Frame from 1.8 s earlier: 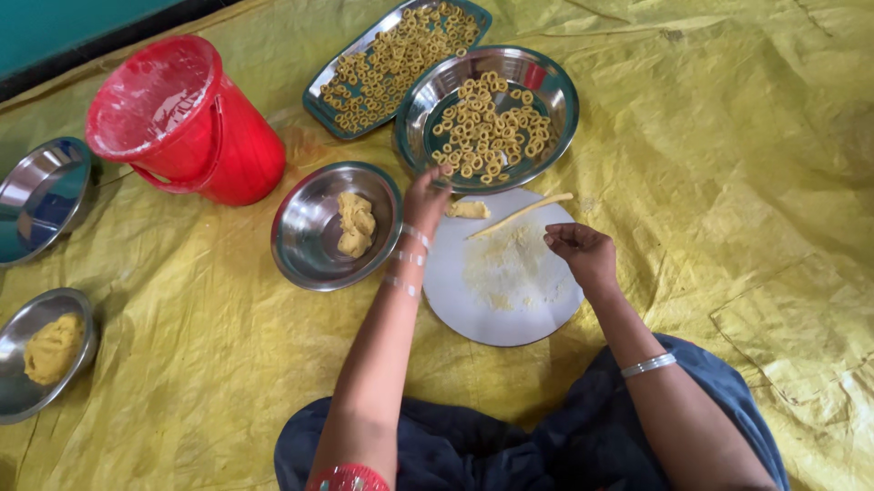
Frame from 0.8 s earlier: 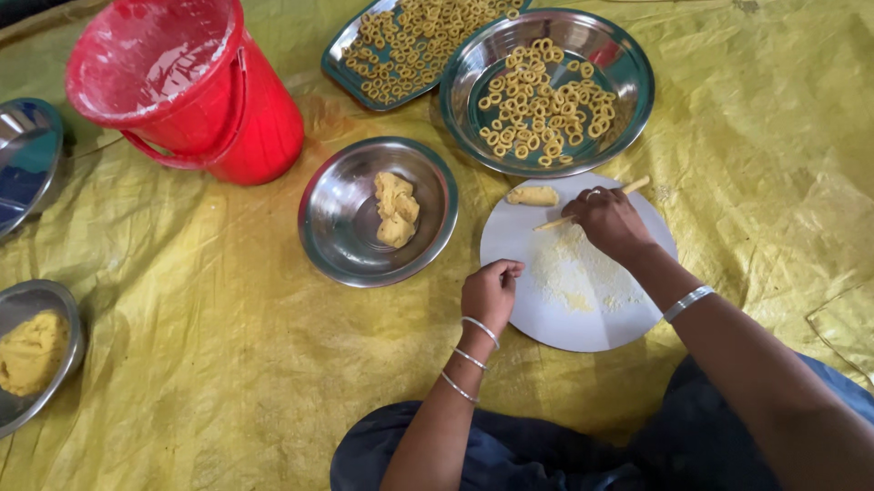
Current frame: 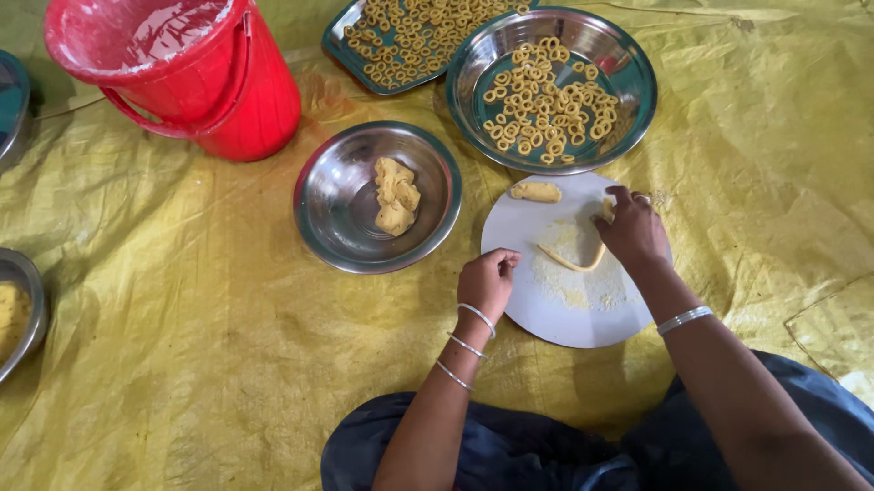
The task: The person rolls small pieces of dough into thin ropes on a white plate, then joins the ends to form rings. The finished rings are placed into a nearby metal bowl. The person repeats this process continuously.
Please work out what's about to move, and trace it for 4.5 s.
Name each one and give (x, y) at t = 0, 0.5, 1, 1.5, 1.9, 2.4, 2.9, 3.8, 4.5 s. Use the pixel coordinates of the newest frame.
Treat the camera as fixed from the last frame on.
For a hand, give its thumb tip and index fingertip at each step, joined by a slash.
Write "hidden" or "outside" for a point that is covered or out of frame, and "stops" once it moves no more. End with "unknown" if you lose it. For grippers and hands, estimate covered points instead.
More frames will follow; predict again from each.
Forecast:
long thin dough rope: (587, 267) (586, 269) (548, 297) (541, 296) (568, 273) (556, 255) (548, 265) (558, 257) (558, 271)
left hand: (508, 259)/(516, 254) (510, 256)/(516, 248) (524, 253)/(528, 245) (527, 276)/(524, 279) (521, 268)/(525, 267) (518, 270)/(517, 248) (507, 261)/(507, 252) (504, 259)/(497, 257) (523, 256)/(507, 231)
right hand: (604, 215)/(616, 192) (585, 219)/(586, 196) (558, 280)/(552, 233) (555, 263)/(544, 260) (620, 264)/(617, 258) (562, 214)/(603, 170) (568, 240)/(608, 194) (583, 228)/(614, 178) (565, 244)/(607, 195)

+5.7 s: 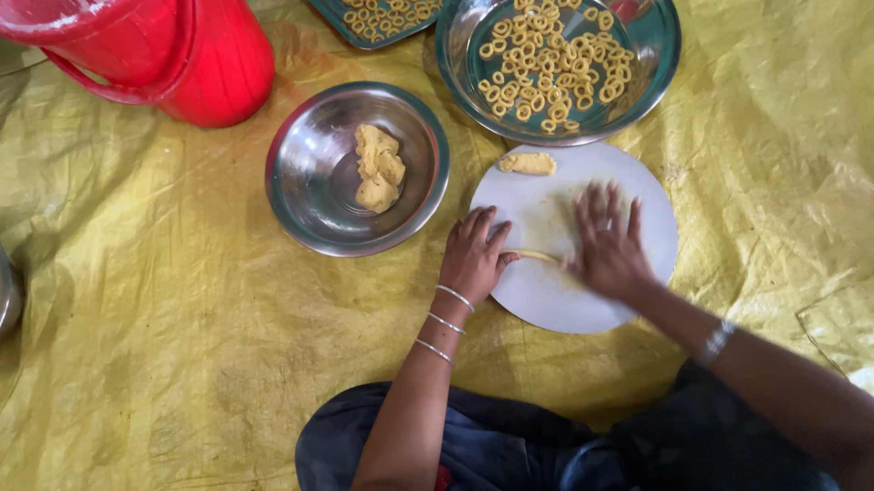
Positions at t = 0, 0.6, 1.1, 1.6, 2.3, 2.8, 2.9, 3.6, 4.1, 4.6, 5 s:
long thin dough rope: (549, 258) (561, 246) (554, 254) (547, 232) (576, 245) (578, 231) (584, 236) (598, 238) (567, 233) (591, 239) (590, 226)
short dough strip: hidden hidden hidden hidden hidden hidden hidden (497, 216) (524, 180) (530, 184) (530, 184)
left hand: (518, 255)/(508, 222) (513, 255)/(508, 236) (512, 256)/(506, 235) (498, 236)/(493, 214) (494, 250)/(493, 221) (508, 258)/(497, 241) (508, 254)/(498, 244) (503, 225)/(495, 221) (489, 212)/(486, 188) (450, 205)/(452, 190) (447, 203)/(451, 190)
right hand: (563, 251)/(588, 191) (582, 226)/(614, 170) (558, 254)/(589, 194) (544, 216)/(590, 159) (503, 304)/(538, 242) (511, 290)/(539, 232) (514, 306)/(542, 246) (553, 276)/(555, 231) (546, 199)/(549, 170) (489, 289)/(481, 225) (481, 245)/(479, 184)

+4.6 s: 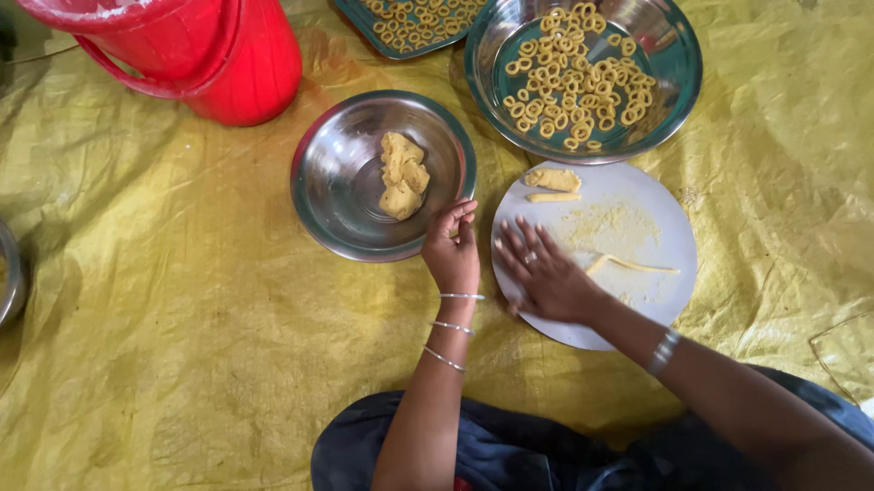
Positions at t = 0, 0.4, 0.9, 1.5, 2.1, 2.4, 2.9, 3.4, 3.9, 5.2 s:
long thin dough rope: (605, 258) (604, 245) (603, 244) (605, 257) (582, 268) (603, 283) (579, 273) (595, 259) (605, 244) (592, 244)
left hand: (468, 216)/(472, 202) (466, 215)/(471, 202) (467, 214)/(473, 203) (470, 221)/(477, 212) (472, 227)/(478, 218) (475, 227)/(480, 221) (475, 228)/(483, 219) (476, 229)/(484, 222) (476, 231)/(485, 223) (495, 235)/(507, 228)
right hand: (502, 303)/(498, 238) (495, 258)/(496, 198) (483, 248)/(493, 186) (506, 233)/(549, 176) (546, 212)/(592, 156) (553, 247)/(600, 199) (572, 266)/(613, 213) (602, 240)/(648, 195) (618, 199)/(674, 159) (629, 212)/(675, 171)

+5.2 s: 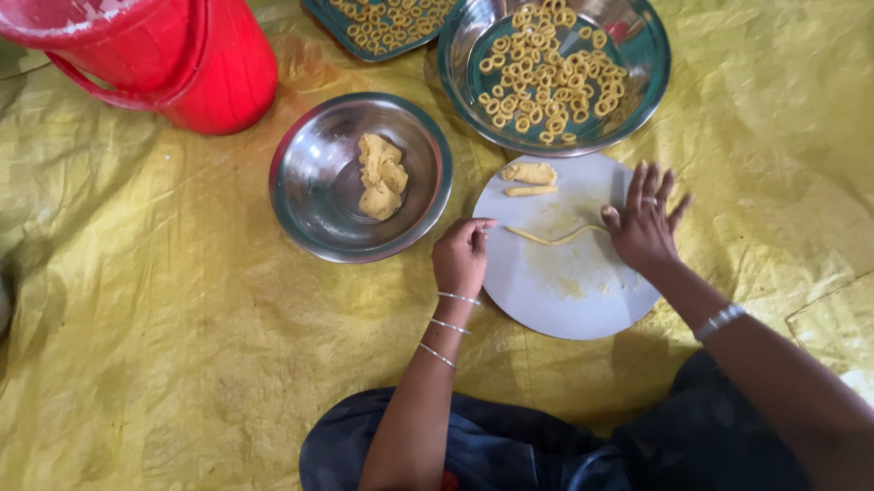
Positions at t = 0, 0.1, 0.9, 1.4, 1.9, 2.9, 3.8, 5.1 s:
long thin dough rope: (574, 233) (580, 235) (565, 254) (550, 247) (551, 249) (555, 253) (548, 250) (543, 251)
small dough ring: hidden hidden hidden (564, 265) (562, 269) (560, 273) (562, 274) (566, 180)
left hand: (479, 230)/(490, 222) (484, 230)/(494, 224) (554, 256)/(561, 256) (548, 256)/(549, 237) (550, 264)/(549, 239) (555, 264)/(555, 243) (539, 251)/(543, 235) (545, 269)/(550, 255)
right hand: (611, 202)/(654, 160) (637, 210)/(676, 173) (593, 305)/(595, 295) (578, 274)/(570, 262) (573, 273)/(568, 261) (581, 270)/(577, 257) (568, 279)/(568, 264) (571, 184)/(566, 175)

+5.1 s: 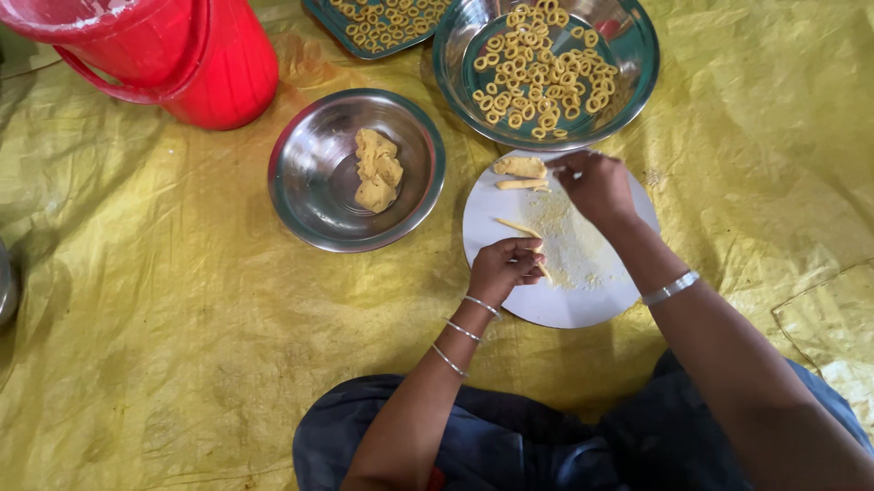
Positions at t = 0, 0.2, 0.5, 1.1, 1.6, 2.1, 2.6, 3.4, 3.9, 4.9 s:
long thin dough rope: (533, 239) (538, 238) (539, 240) (547, 247) (536, 241) (533, 244) (527, 241) (518, 256) stops
small dough ring: hidden hidden hidden hidden (553, 260) (550, 270) (547, 273) (534, 293) hidden hidden
left hand: (535, 257)/(540, 244) (538, 250)/(541, 238) (536, 242)/(536, 232) (541, 256)/(535, 245) (545, 252)/(541, 235) (546, 265)/(536, 234) (538, 271)/(533, 246) (535, 273)/(530, 271) (530, 162)/(530, 163) (511, 248)/(513, 249)
right hand: (561, 173)/(556, 164) (574, 179)/(568, 172) (573, 273)/(572, 254) (582, 256)/(576, 246) (561, 258)/(556, 248) (561, 267)/(553, 255) (557, 269)/(548, 259) (585, 244)/(576, 230) (561, 262)/(564, 250) (549, 272)/(553, 253)

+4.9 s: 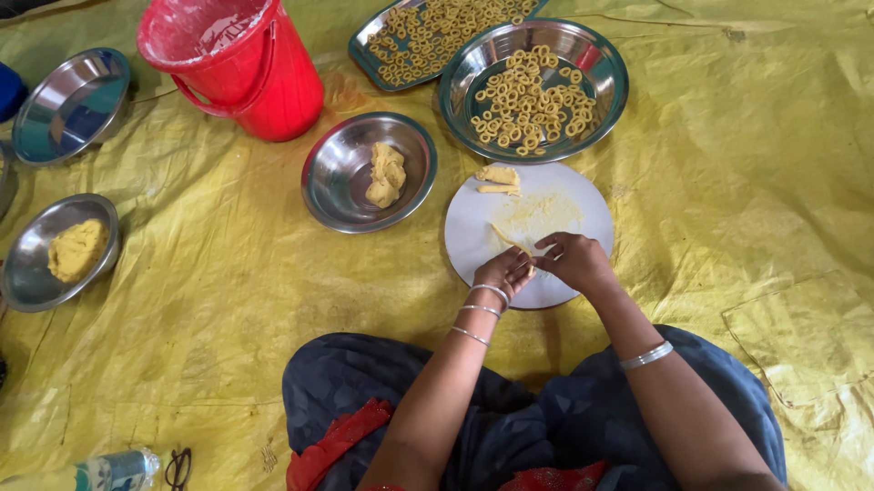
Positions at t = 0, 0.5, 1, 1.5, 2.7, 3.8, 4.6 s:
long thin dough rope: (513, 247) (526, 245) (522, 242) (535, 244) (513, 258) (540, 255) (524, 277)
left hand: (515, 250)/(517, 252) (523, 255)/(531, 262) (516, 240)/(518, 233) (527, 241)/(524, 227) (508, 258)/(508, 253) (514, 255)/(512, 246) (614, 282)/(601, 227)
right hand: (534, 263)/(541, 249) (548, 256)/(548, 243) (554, 272)/(555, 258) (557, 234)/(549, 236) (530, 268)/(530, 251) (595, 236)/(597, 227) (625, 220)/(623, 212)

